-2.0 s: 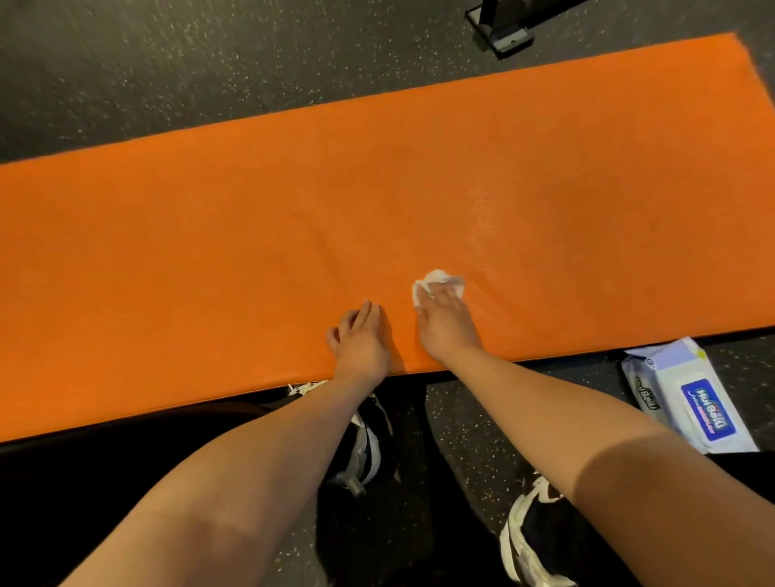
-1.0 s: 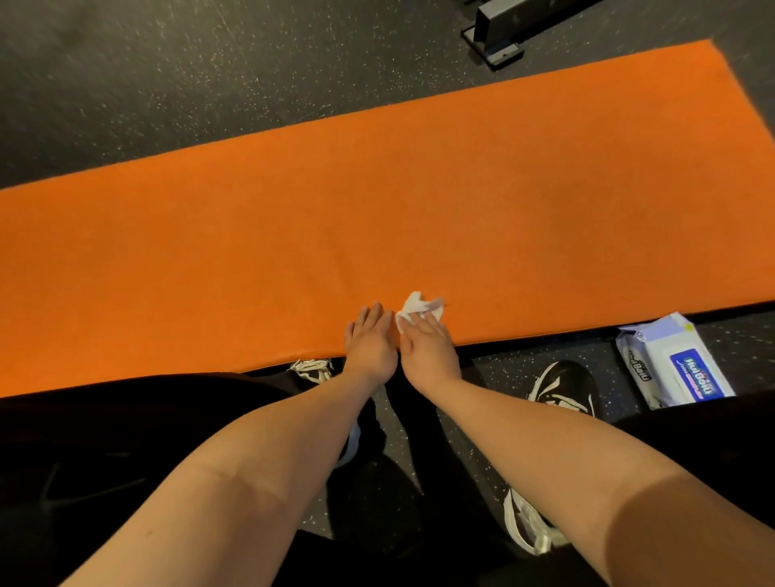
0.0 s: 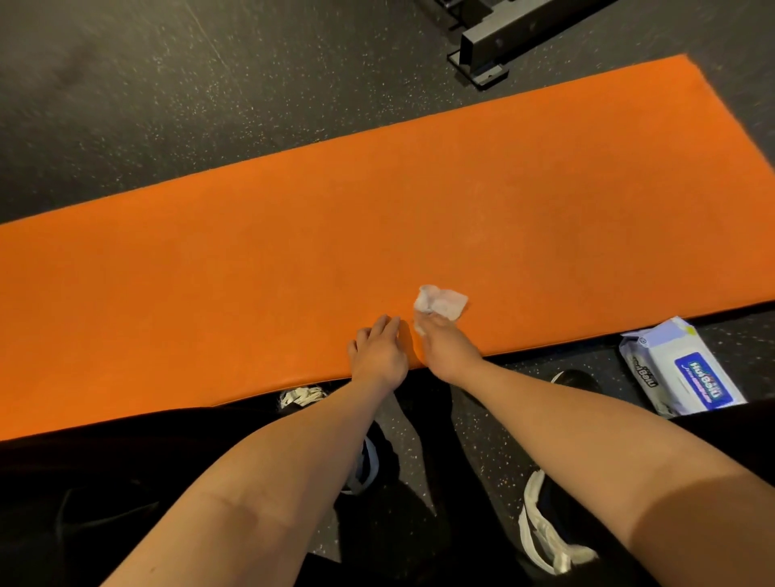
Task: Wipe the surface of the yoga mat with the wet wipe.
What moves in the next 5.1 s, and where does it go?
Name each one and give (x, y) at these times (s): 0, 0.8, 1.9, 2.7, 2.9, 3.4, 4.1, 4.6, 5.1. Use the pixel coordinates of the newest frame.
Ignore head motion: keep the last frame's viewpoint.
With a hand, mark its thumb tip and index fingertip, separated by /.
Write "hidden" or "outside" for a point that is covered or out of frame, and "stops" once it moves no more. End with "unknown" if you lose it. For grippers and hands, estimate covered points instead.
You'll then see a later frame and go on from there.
white wet wipe: (440, 304) (400, 280) (464, 258) (427, 241) (419, 250) (408, 255) (438, 245) (427, 231) (438, 243)
left hand: (394, 337)/(395, 316) (390, 312)/(387, 291) (393, 309)/(388, 290) (395, 285)/(389, 266) (396, 285)/(388, 265) (401, 290)/(389, 266) (395, 287)/(389, 266) (388, 268)/(385, 245) (399, 274)/(394, 256)
right hand: (426, 333)/(419, 311) (400, 311)/(390, 289) (445, 287)/(453, 262) (421, 272)/(417, 250) (406, 279)/(406, 259) (394, 282)/(393, 264) (419, 280)/(422, 251) (414, 266)/(414, 236) (421, 273)/(424, 249)

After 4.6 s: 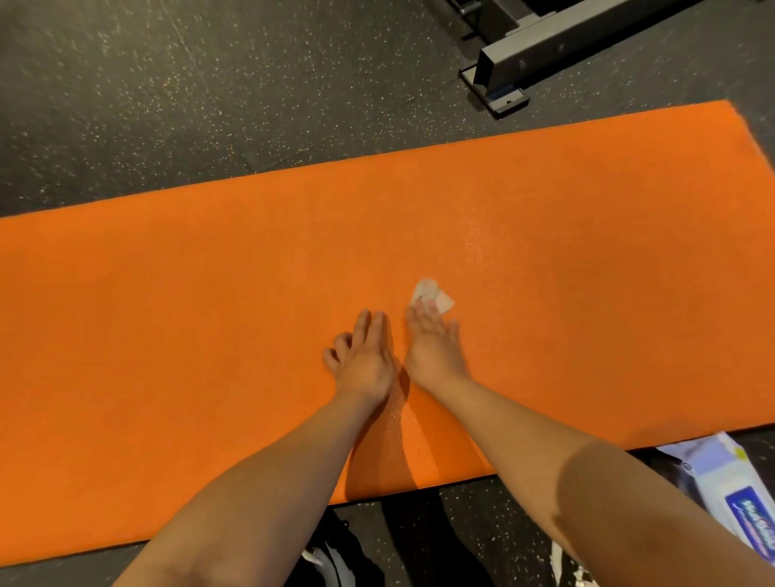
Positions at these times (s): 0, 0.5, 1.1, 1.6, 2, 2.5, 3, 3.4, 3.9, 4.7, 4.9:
white wet wipe: (431, 297) (443, 313) (399, 284) (402, 273) (422, 254) (416, 234) (413, 220) (421, 209) (414, 201) (412, 191) (472, 172)
left hand: (382, 343)/(378, 312) (395, 352)/(389, 324) (386, 313)/(382, 288) (385, 314)/(378, 287) (379, 303)/(375, 275) (384, 282)/(382, 258) (390, 254)/(384, 231) (391, 249)/(386, 225) (395, 238)/(389, 215) (396, 217)/(391, 195) (396, 218)/(391, 196)
right hand: (413, 341)/(413, 301) (421, 351)/(426, 317) (390, 323)/(385, 291) (388, 309)/(384, 283) (404, 284)/(408, 258) (400, 262)/(403, 239) (398, 250)/(401, 225) (407, 239)/(409, 212) (401, 236)/(400, 205) (405, 223)/(399, 193) (459, 209)/(463, 173)

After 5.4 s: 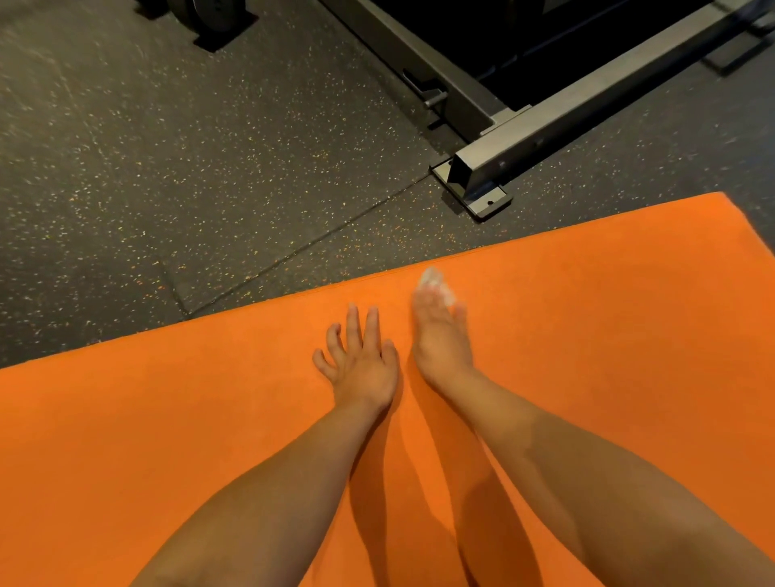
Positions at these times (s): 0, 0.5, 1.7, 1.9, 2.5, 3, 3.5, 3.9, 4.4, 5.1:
white wet wipe: (435, 287) (410, 262) (413, 515) outside outside outside outside outside outside outside
orange yoga mat: (361, 478) (361, 478) (361, 478) (361, 478) (361, 478) (361, 478) (361, 478) (361, 478) (361, 478) (346, 559)
left hand: (385, 340)/(371, 308) (384, 338)/(372, 304) (388, 547)/(380, 504) outside outside outside outside outside outside outside
right hand: (421, 330)/(418, 284) (401, 304)/(399, 262) (411, 563)/(387, 523) outside outside outside outside outside outside outside

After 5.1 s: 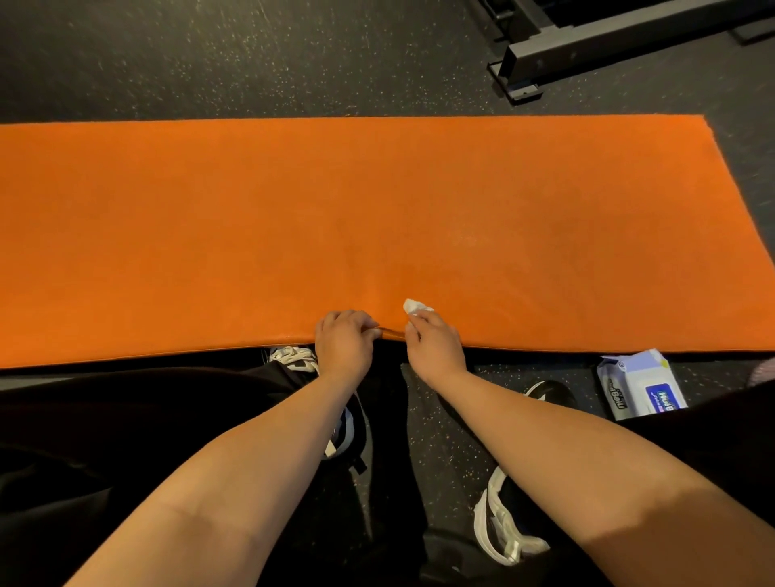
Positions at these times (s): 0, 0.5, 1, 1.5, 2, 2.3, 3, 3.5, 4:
white wet wipe: (415, 309) (449, 290) (398, 302) (400, 310) (418, 316) (394, 318) (403, 314) (387, 306) (372, 303)
orange yoga mat: (387, 225) (398, 215) (417, 221) stops
left hand: (375, 324)/(373, 324) (422, 307)/(423, 311) (391, 333)/(387, 309) (389, 335)/(386, 310) (386, 346)/(388, 318) (386, 347)/(386, 318) (379, 340)/(385, 316) (378, 325)/(374, 306) (372, 338)/(374, 320)
right hand: (411, 324)/(411, 314) (448, 303)/(443, 294) (396, 325)/(387, 307) (407, 332)/(398, 313) (424, 340)/(423, 310) (407, 342)/(398, 316) (411, 342)/(404, 308) (397, 333)/(389, 302) (378, 324)/(371, 305)

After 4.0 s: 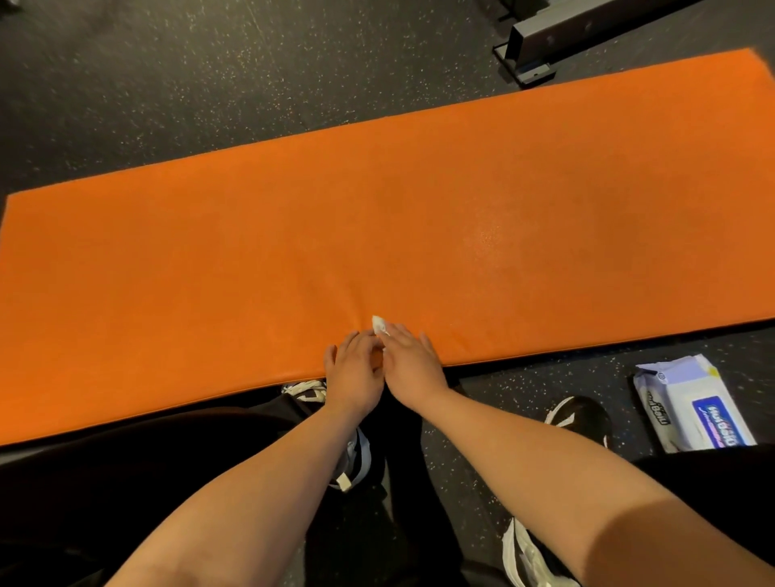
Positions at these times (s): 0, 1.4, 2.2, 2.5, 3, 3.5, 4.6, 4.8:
white wet wipe: (380, 326) (427, 322) (441, 294) (402, 332) (408, 344) (434, 345) (407, 306) (449, 282)
left hand: (382, 363)/(384, 344) (396, 344)/(396, 322) (394, 346)/(390, 316) (399, 344)/(393, 319) (402, 363)/(398, 337) (400, 382)/(401, 353) (404, 331)/(398, 307) (400, 325)/(399, 300)
right hand: (388, 348)/(379, 327) (432, 356)/(427, 320) (439, 327)/(440, 298) (409, 356)/(403, 330) (413, 371)/(407, 344) (436, 373)/(434, 345) (412, 333)/(405, 307) (444, 310)/(449, 282)

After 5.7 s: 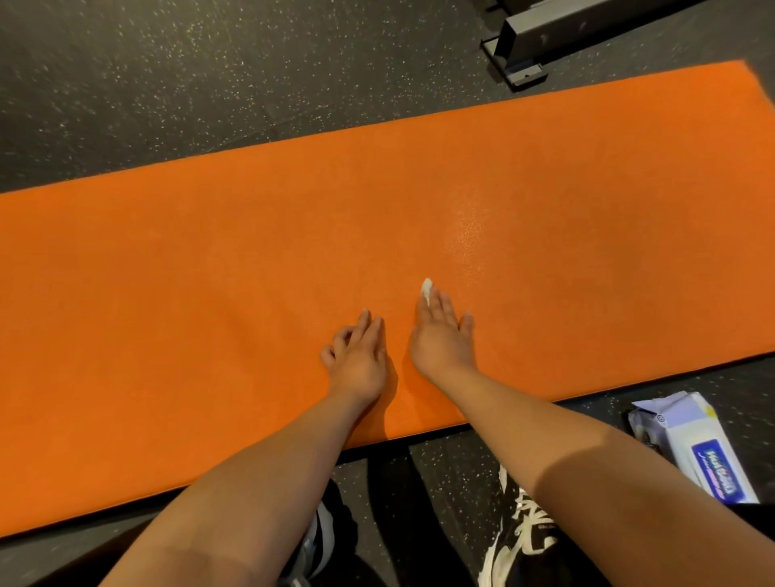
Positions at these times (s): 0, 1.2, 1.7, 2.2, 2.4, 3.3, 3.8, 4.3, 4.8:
white wet wipe: (427, 289) (385, 288) (403, 259) (399, 248) (415, 238) (416, 211) (383, 215) (386, 207) (416, 184)
left hand: (379, 342)/(377, 316) (372, 328)/(366, 298) (371, 307)/(364, 277) (374, 302)/(368, 270) (374, 299)/(369, 271) (382, 251)/(374, 231) (377, 244)/(375, 220) (373, 236)/(374, 218) (374, 224)/(373, 202)
right hand: (423, 326)/(427, 290) (394, 312)/(385, 284) (405, 286)/(405, 255) (404, 271)/(402, 245) (409, 271)/(413, 238) (409, 240)/(415, 211) (383, 244)/(383, 213) (395, 233)/(392, 199) (418, 216)/(419, 178)

